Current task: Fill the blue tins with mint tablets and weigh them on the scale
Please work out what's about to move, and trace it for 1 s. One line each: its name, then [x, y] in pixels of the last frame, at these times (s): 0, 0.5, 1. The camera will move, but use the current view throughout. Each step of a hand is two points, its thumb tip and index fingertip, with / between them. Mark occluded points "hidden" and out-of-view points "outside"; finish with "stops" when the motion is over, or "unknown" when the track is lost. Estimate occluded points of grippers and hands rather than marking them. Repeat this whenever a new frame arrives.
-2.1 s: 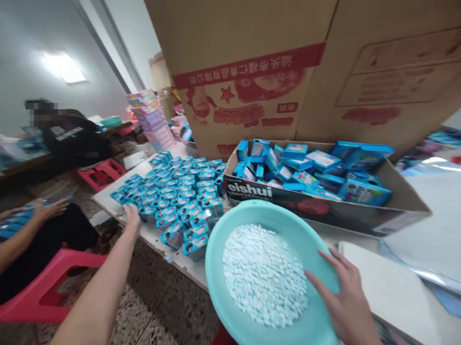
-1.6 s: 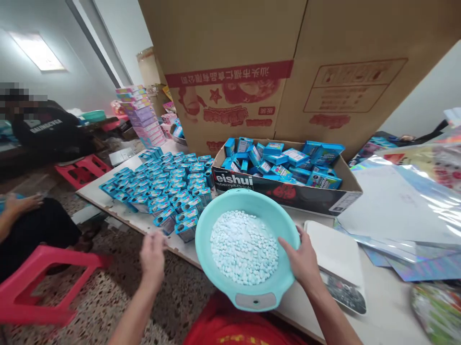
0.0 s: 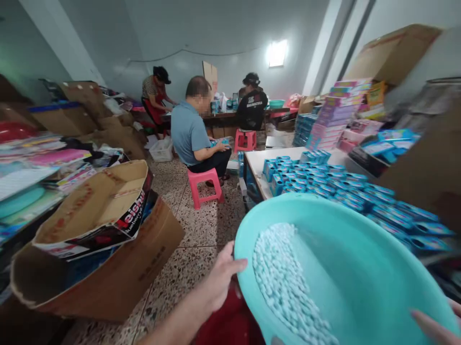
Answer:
teal plastic basin: [339, 285] [226, 182] [164, 164]
left hand: [242, 246]/[241, 235] [191, 203]/[198, 207] [143, 180]/[142, 185]

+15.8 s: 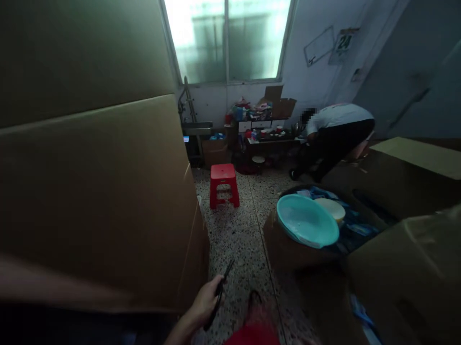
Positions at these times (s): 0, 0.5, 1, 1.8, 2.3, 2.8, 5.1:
black scissors: [220, 289] [211, 209] [207, 177] [184, 194] [171, 205] [177, 206] [172, 205]

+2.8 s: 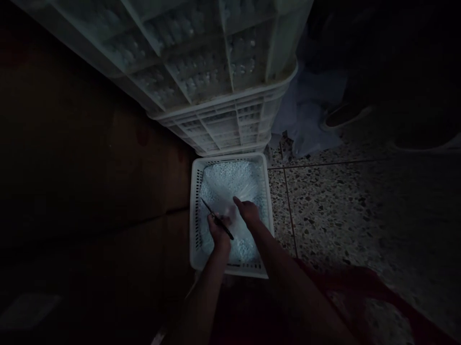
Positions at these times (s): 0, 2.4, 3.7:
black scissors: [218, 219] [212, 211] [201, 217]
left hand: [227, 214]/[221, 215] [221, 211]/[213, 209] [215, 216]/[210, 216]
right hand: [235, 200]/[237, 205] [224, 244]/[220, 246] [227, 230]/[228, 224]

